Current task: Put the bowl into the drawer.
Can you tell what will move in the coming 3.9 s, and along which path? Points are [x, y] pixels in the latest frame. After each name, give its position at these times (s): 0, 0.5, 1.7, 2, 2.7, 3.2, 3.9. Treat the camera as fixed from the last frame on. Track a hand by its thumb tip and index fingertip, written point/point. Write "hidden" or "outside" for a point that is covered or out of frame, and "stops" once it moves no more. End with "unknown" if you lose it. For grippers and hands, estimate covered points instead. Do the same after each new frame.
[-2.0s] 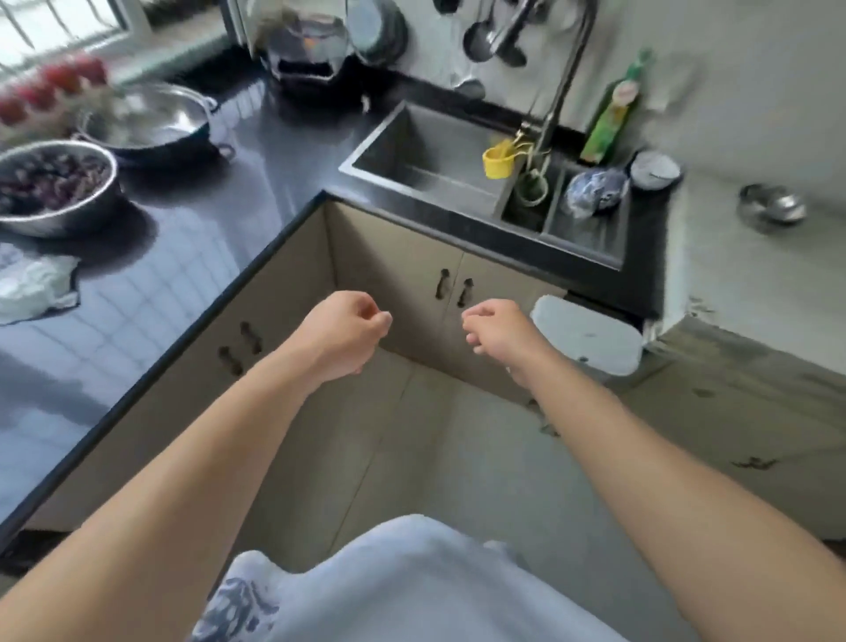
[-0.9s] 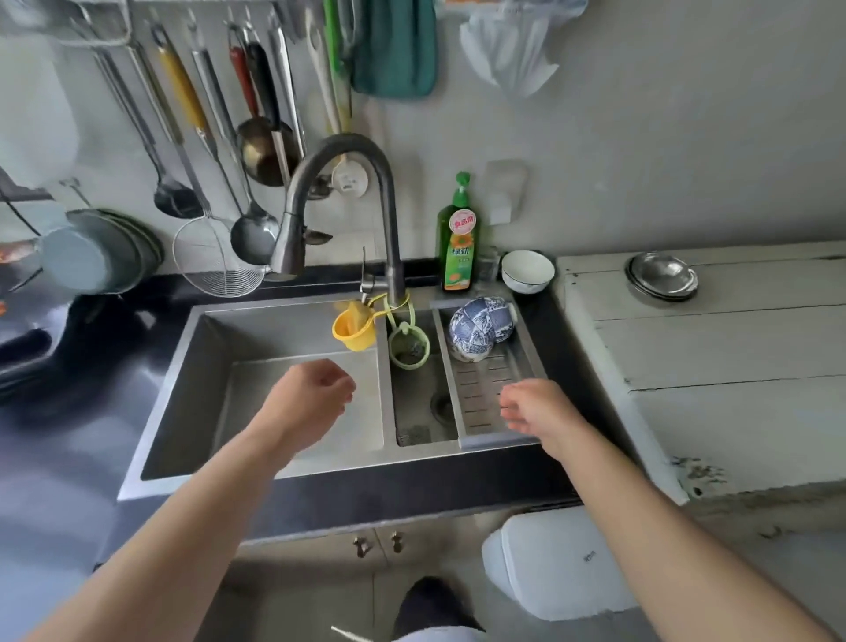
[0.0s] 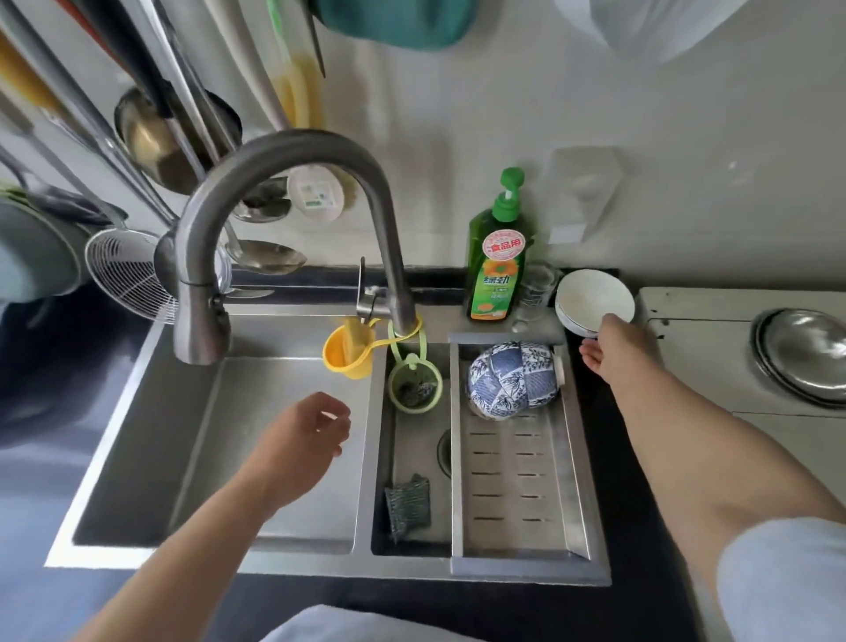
white bowl with gold rim: [594, 302] [589, 382] [363, 451] [368, 449] [352, 449] [351, 469] outside
blue patterned bowl: [539, 375] [539, 375] [534, 372] [538, 372] [562, 354] [478, 439] [235, 603]
left hand: [341, 421]/[351, 420] [399, 437]/[409, 425] [360, 530]/[364, 517] [365, 529]/[367, 515] [356, 520]/[352, 515] [353, 501]/[343, 508] outside
right hand: [606, 327]/[597, 333] [604, 423]/[586, 420] [522, 403]/[554, 352] [523, 406]/[556, 354] [548, 389]/[591, 341] [469, 480]/[488, 442] outside/[211, 626]

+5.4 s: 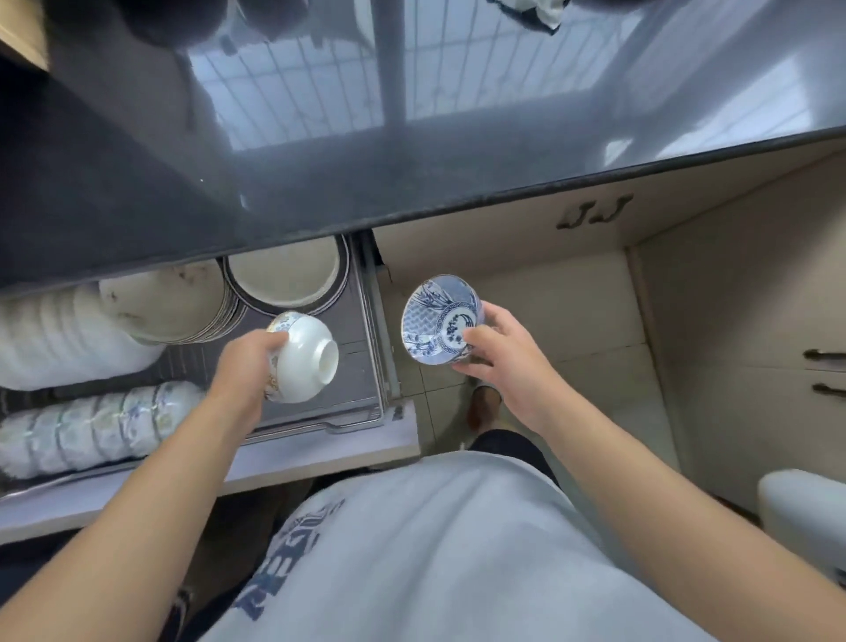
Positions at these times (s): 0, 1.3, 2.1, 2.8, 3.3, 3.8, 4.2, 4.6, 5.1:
white bowl with gold rim: [301, 357] [226, 406] [223, 412] [133, 406] [208, 403] [207, 411] [207, 410] [197, 417] [197, 417]
blue patterned bowl: [442, 320] [280, 372] [285, 372] [301, 363] [294, 367] [260, 380] [233, 386] [215, 388] [218, 403]
left hand: [286, 334]/[291, 336] [214, 379]/[213, 382] [204, 391]/[212, 383] [130, 367]/[120, 373] [193, 372]/[188, 373] [190, 372]/[169, 380] [187, 373]/[174, 378] [187, 374]/[182, 380] [186, 377]/[196, 381]
right hand: [463, 337]/[462, 309] [293, 385]/[319, 369] [300, 384]/[323, 369] [310, 369]/[342, 361] [304, 377]/[329, 368] [266, 387]/[294, 372] [218, 401]/[254, 388] [208, 410]/[241, 387] [277, 394]/[300, 370]

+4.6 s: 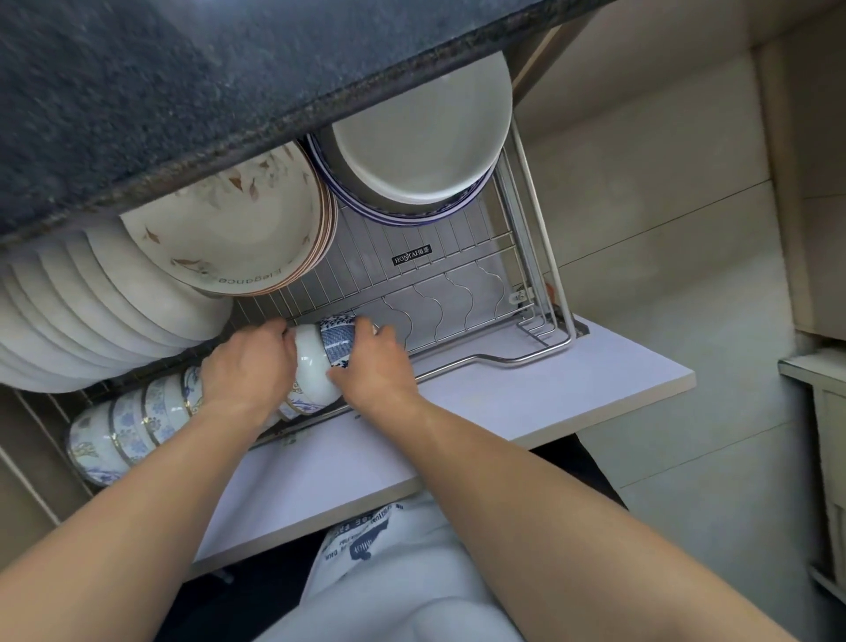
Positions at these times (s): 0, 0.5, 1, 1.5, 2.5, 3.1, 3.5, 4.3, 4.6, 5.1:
blue patterned bowl: [340, 342] [356, 357] stops
left hand: [287, 329]/[280, 338] [306, 337]/[312, 338] outside unknown
right hand: [333, 370]/[358, 330] [439, 334]/[445, 293] outside unknown

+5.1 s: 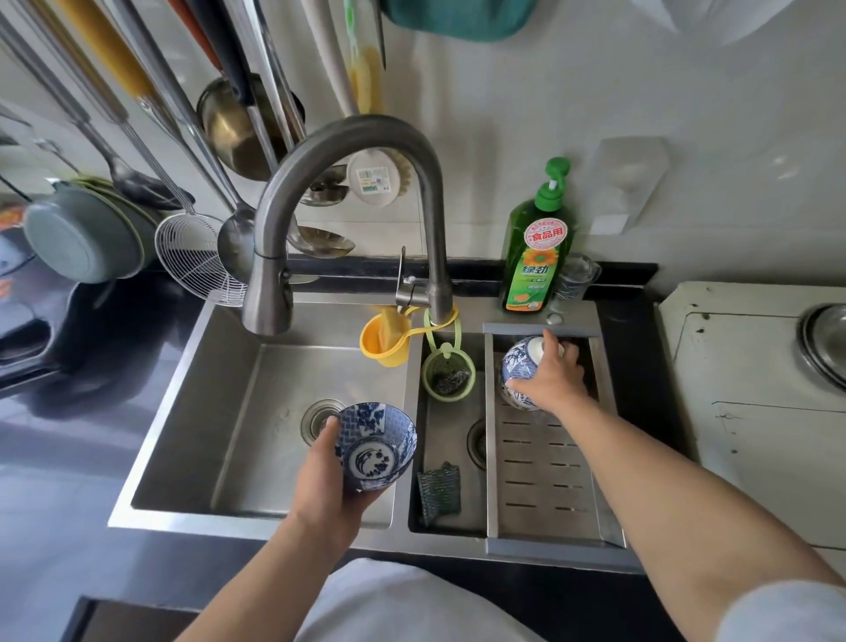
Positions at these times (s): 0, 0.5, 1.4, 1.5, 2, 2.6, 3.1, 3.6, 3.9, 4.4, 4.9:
blue patterned bowl: [374, 446] [369, 435] [221, 625] outside outside outside outside outside outside outside outside
blue patterned bowl: [531, 365] [588, 382] [303, 559] outside outside outside outside outside outside outside outside
left hand: [341, 421]/[370, 419] [338, 414]/[368, 414] outside outside unknown
right hand: [508, 383]/[546, 331] [555, 390]/[611, 362] [276, 570]/[272, 552] outside outside outside outside unknown

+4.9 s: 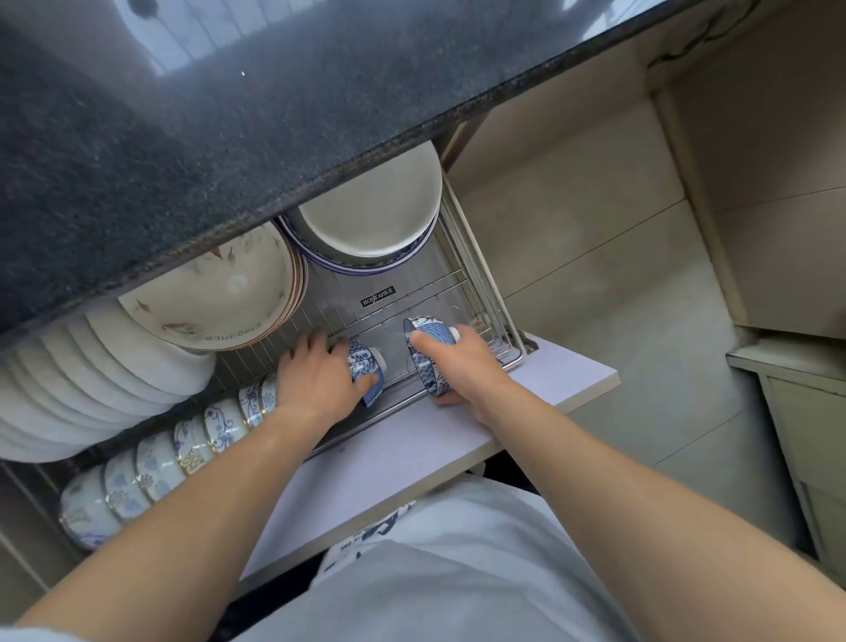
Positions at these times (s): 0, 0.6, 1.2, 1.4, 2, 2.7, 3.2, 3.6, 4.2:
blue patterned bowl: [431, 353] [367, 352] [392, 362] stops
left hand: [373, 373]/[341, 342] [369, 388]/[334, 342] [349, 362]/[348, 340] [394, 346]/[404, 338] outside outside outside outside outside
right hand: [409, 330]/[435, 334] [346, 349]/[390, 339] [441, 332]/[444, 331] [571, 330]/[557, 336] outside outside outside outside outside

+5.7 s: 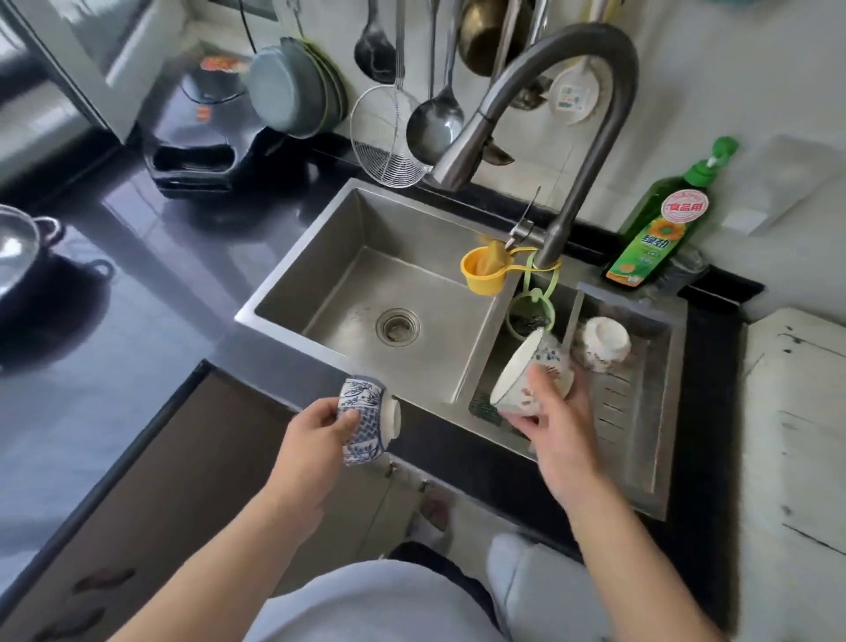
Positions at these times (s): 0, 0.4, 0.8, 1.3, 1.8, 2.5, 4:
blue patterned bowl: [368, 420] outside outside outside outside outside hidden
white floral bowl: [533, 375] outside outside outside outside outside outside
left hand: [352, 418]/[362, 412] outside outside outside outside outside outside
right hand: [522, 374]/[538, 353] outside/[206, 580] outside outside outside outside outside

